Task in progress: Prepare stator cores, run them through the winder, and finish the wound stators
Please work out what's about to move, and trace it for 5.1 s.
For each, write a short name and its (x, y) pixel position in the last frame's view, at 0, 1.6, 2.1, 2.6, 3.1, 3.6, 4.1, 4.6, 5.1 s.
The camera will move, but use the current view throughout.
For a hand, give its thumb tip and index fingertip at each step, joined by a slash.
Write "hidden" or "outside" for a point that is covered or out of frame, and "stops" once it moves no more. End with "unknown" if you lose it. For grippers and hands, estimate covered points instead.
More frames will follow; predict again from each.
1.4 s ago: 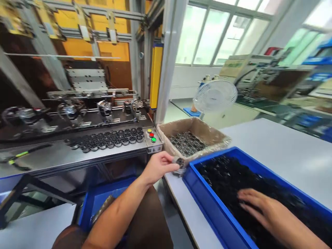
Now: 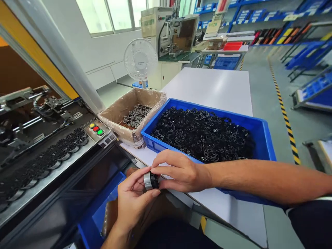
silver stator core: (148, 181) (151, 171) (133, 173) (152, 177) (150, 177) (151, 180) (151, 181) (151, 181) (152, 175)
black plastic end cap: (155, 181) (149, 173) (130, 176) hidden hidden hidden hidden hidden hidden
left hand: (162, 190)/(150, 167) (158, 176)/(157, 158) (142, 175)/(135, 157) (166, 191)/(154, 163) (163, 184)/(152, 164) (167, 190)/(153, 164) (166, 192)/(153, 165) (166, 192)/(153, 166) (160, 182)/(152, 162)
right hand: (158, 183)/(153, 173) (168, 141)/(166, 137) (175, 135)/(179, 138) (163, 172)/(155, 173) (160, 179)/(153, 166) (164, 176)/(156, 174) (166, 181)/(157, 177) (166, 182)/(157, 176) (164, 181)/(156, 170)

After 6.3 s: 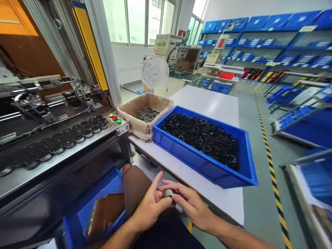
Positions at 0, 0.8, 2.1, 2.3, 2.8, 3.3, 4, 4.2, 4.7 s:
left hand: (171, 195)/(160, 169) (128, 197)/(133, 190) outside outside outside outside outside outside outside
right hand: (170, 193)/(160, 186) (161, 177)/(157, 170) outside outside outside outside outside outside outside

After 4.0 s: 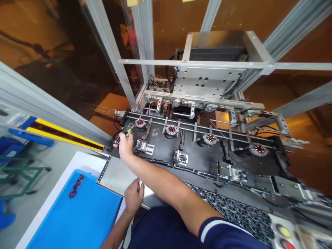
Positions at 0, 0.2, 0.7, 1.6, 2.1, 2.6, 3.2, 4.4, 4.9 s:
green and black cutting pliers: (124, 136) (127, 134) (128, 135) (158, 148) (160, 144) (183, 178) (208, 158) (269, 176) (275, 177)
left hand: (140, 182)/(141, 182) (140, 183)/(141, 182) (141, 182)/(141, 181) (142, 181)/(139, 174) (142, 181)/(139, 174) unknown
right hand: (120, 131)/(123, 132) (121, 131)/(123, 132) (122, 130)/(124, 131) (160, 143)/(158, 140) (161, 140)/(160, 139) (188, 196)/(179, 166) (213, 159)/(208, 156) (281, 177)/(267, 171) (283, 181)/(268, 174)

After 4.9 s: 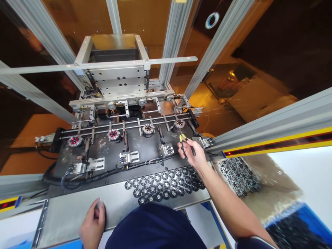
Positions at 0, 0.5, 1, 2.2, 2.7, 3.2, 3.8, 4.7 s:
green and black cutting pliers: (184, 141) (111, 207) (108, 207) (109, 212) stops
red wound stator: (75, 140) (75, 140) (75, 140) (78, 141) (74, 142) (25, 236) outside (77, 210)
red wound stator: (114, 134) (114, 134) (114, 134) (115, 135) (113, 134) (94, 210) (94, 242) (91, 205)
left hand: (101, 204)/(96, 199) (102, 206)/(111, 211) unknown
right hand: (186, 142)/(181, 141) (109, 217)/(108, 204) (120, 215)/(115, 204) (116, 140)/(114, 137) (106, 139)/(108, 136) (89, 229)/(82, 229) outside (142, 190)/(135, 184)

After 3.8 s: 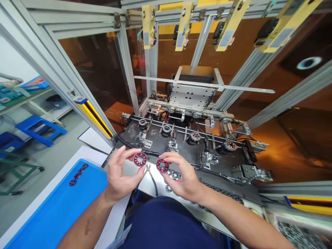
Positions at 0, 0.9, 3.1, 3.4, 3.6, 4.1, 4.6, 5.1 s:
red wound stator: (140, 160) (128, 162) stops
red wound stator: (162, 165) (135, 165) stops
copper wound stator: (195, 136) (195, 136) (205, 141) (204, 141) (200, 141) (134, 155) (126, 171) (127, 168)
copper wound stator: (230, 146) (230, 146) (230, 146) (230, 146) (232, 145) (212, 150) (133, 175) (132, 173)
left hand: (142, 162)/(124, 144) (121, 160)/(115, 156) (201, 146)/(195, 138) (200, 145)/(194, 138) (197, 145)/(190, 139) (139, 157)/(128, 155) (129, 170)/(126, 168) (128, 177)/(122, 169)
right hand: (162, 169)/(161, 161) (182, 172)/(179, 164) (227, 146)/(229, 146) (227, 144)/(231, 146) (227, 146)/(230, 146) (212, 153)/(208, 151) (131, 178)/(133, 174) (183, 193)/(180, 187)

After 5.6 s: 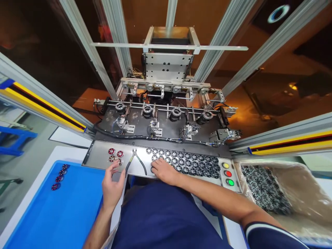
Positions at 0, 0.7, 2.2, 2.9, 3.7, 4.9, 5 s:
black-capped stator core: (155, 167) (120, 173) (113, 103) (120, 106) stops
left hand: (124, 169)/(118, 163) (113, 167)/(120, 161) (105, 147)/(104, 144) (113, 153)/(108, 149) (114, 154)/(108, 150) (124, 153)/(119, 146) (139, 158)/(139, 152)
right hand: (154, 169)/(154, 171) (123, 177)/(117, 171) (116, 110)/(121, 115) (118, 108)/(119, 106) (117, 109)/(119, 106) (126, 108)/(119, 105) (126, 106)/(116, 99)

